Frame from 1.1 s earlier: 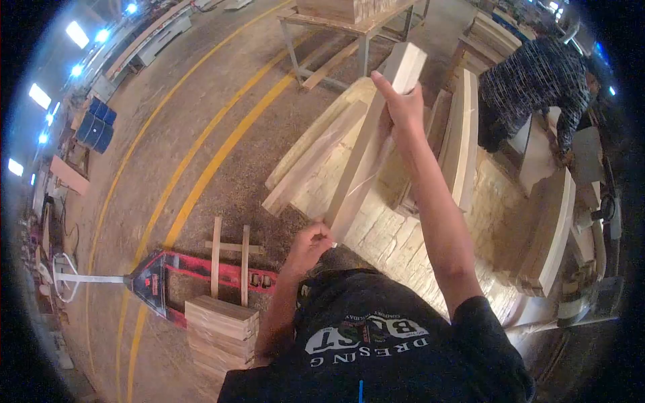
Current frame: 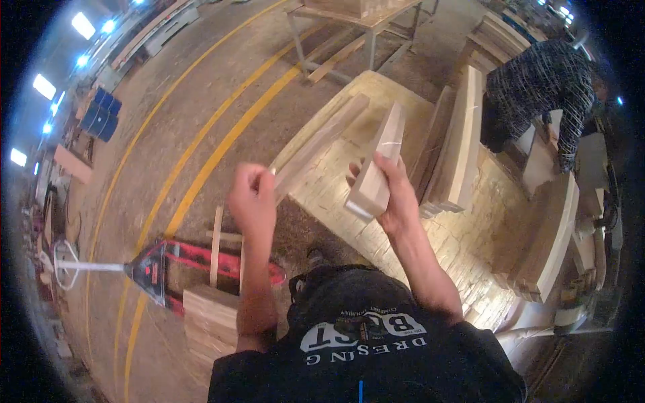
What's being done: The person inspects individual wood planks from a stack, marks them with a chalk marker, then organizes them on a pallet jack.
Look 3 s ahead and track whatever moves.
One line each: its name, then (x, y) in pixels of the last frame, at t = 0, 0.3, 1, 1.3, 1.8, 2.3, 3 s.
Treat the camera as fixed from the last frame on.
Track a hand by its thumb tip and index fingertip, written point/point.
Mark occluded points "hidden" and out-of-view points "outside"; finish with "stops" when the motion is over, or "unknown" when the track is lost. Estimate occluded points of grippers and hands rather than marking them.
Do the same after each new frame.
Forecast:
long wooden plank: (380, 159) (408, 160) (441, 141) (441, 141) (441, 141) (441, 141) hidden
long wooden plank: (319, 144) (319, 144) (319, 144) (321, 148) (350, 144) (395, 137) (446, 144)
small white chalk: (354, 237) (361, 237) (289, 209) (269, 201) (333, 193) (315, 207) (398, 235)
left hand: (278, 179)/(277, 183) (356, 225)/(359, 229) (307, 188)/(304, 187) (266, 199)/(268, 201) (330, 192)/(323, 193) (308, 197)/(312, 203) (403, 227)/(396, 229)
right hand: (377, 156)/(379, 148) (396, 177)/(418, 160) (374, 218)/(362, 219) (330, 180)/(327, 179) (346, 135)/(336, 141) (385, 158)/(392, 146) (438, 255)/(436, 249)

